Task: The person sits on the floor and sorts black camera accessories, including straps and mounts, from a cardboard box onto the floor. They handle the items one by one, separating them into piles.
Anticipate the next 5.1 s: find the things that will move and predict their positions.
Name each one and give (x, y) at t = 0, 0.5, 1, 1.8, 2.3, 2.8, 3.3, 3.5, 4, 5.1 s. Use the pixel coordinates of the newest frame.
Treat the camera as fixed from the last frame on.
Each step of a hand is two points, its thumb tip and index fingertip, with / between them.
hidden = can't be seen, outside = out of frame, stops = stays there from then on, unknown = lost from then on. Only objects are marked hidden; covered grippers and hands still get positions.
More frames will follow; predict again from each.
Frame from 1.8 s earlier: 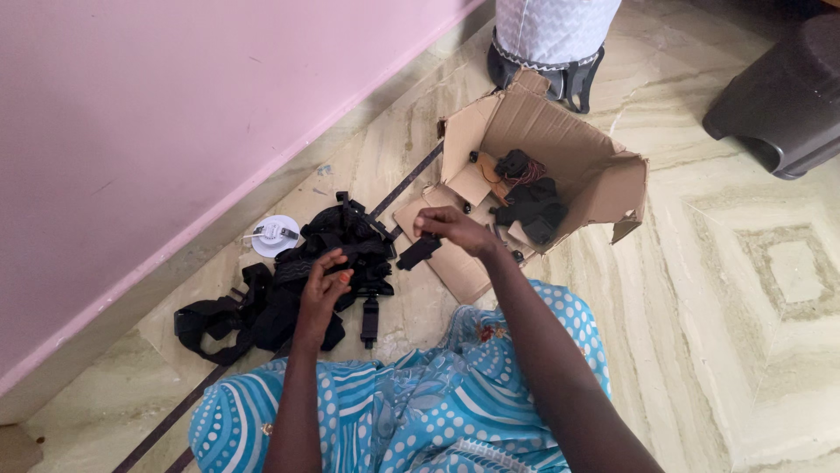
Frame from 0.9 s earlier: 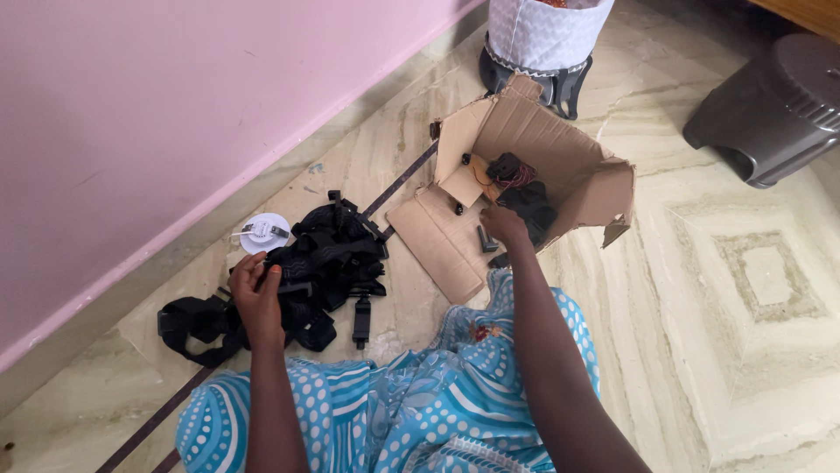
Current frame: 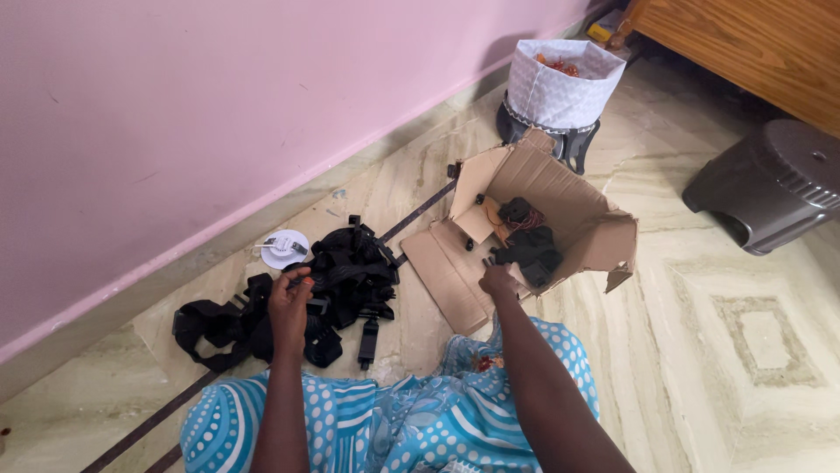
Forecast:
dark grey buckle clip: (491, 263) (486, 264) (482, 268) (380, 272) hidden hidden hidden hidden hidden hidden
small black phone holder: (510, 296) (510, 296) (510, 296) (510, 296) (505, 297) (477, 290) (463, 284) (467, 289) (461, 293) (334, 218)
left hand: (311, 280)/(308, 269) (314, 283)/(314, 273) (316, 280)/(317, 273) (330, 281)/(321, 260) (319, 285)/(300, 264) (325, 287)/(314, 270) (338, 291)/(333, 276) (337, 291)/(332, 277) (340, 292)/(336, 278) (316, 280)/(300, 263)
right hand: (482, 271)/(485, 274) (480, 270)/(484, 270) (479, 275)/(485, 271) (391, 272)/(379, 263) (510, 294)/(508, 279) (482, 303)/(469, 283) (465, 287)/(459, 274) (473, 282)/(469, 270) (469, 296)/(457, 285) (515, 256)/(515, 241)

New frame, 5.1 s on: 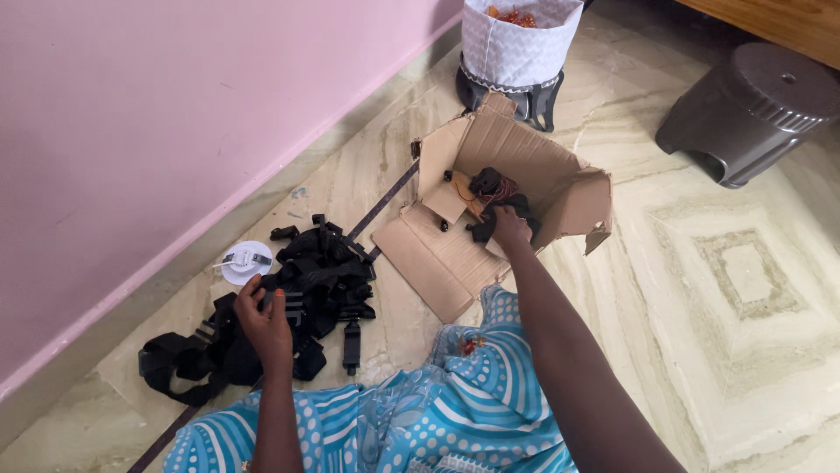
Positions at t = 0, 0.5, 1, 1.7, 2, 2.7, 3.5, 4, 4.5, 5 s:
short black strap: (492, 223) (492, 219) (494, 217) (503, 197) (529, 144) (336, 269) hidden hidden hidden hidden
black strap with mounting plate: (524, 217) (524, 217) (524, 217) (524, 217) (524, 217) (524, 217) (517, 211) (517, 218) (522, 200) (398, 223)
left hand: (282, 292)/(261, 277) (285, 290)/(276, 278) (289, 292)/(286, 282) (292, 293)/(290, 285) (299, 293)/(298, 286) (265, 290)/(265, 283) (248, 298)/(260, 286) (257, 299)/(265, 290) (264, 295)/(270, 287) (317, 299)/(284, 266)
right hand: (496, 227)/(495, 210) (492, 233)/(488, 217) (492, 227)/(498, 217) (508, 185)/(512, 181) (549, 157)/(547, 145) (352, 275)/(341, 270) (502, 246)/(505, 227) (486, 212)/(493, 208) (541, 174)/(544, 165) (421, 201)/(412, 188)

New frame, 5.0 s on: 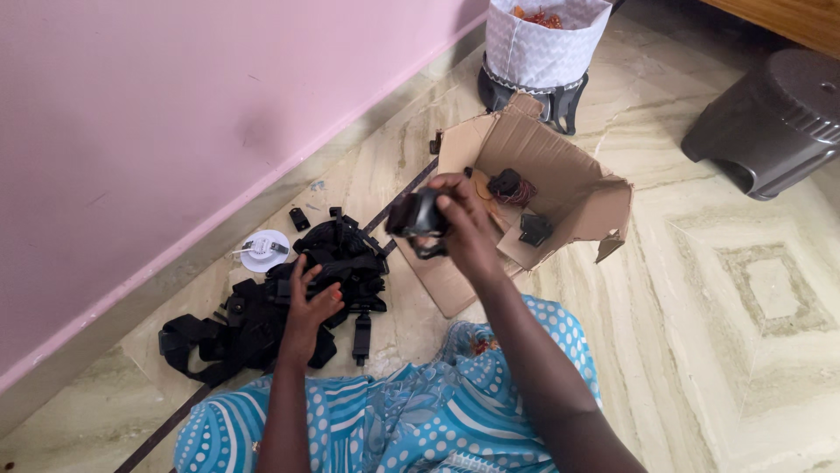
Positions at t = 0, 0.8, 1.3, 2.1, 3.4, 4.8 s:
black strap with mounting plate: (420, 218) (439, 234) (349, 282) (299, 308) stops
left hand: (334, 292)/(303, 259) (372, 316)/(358, 269) (354, 298)/(352, 285) (247, 290)/(221, 283) (295, 289)/(290, 279) (270, 288)/(247, 275)
right hand: (442, 199)/(434, 187) (464, 212)/(455, 197) (395, 244)/(392, 226) (421, 257)/(416, 242) (498, 235)/(506, 229) (420, 235)/(417, 228)

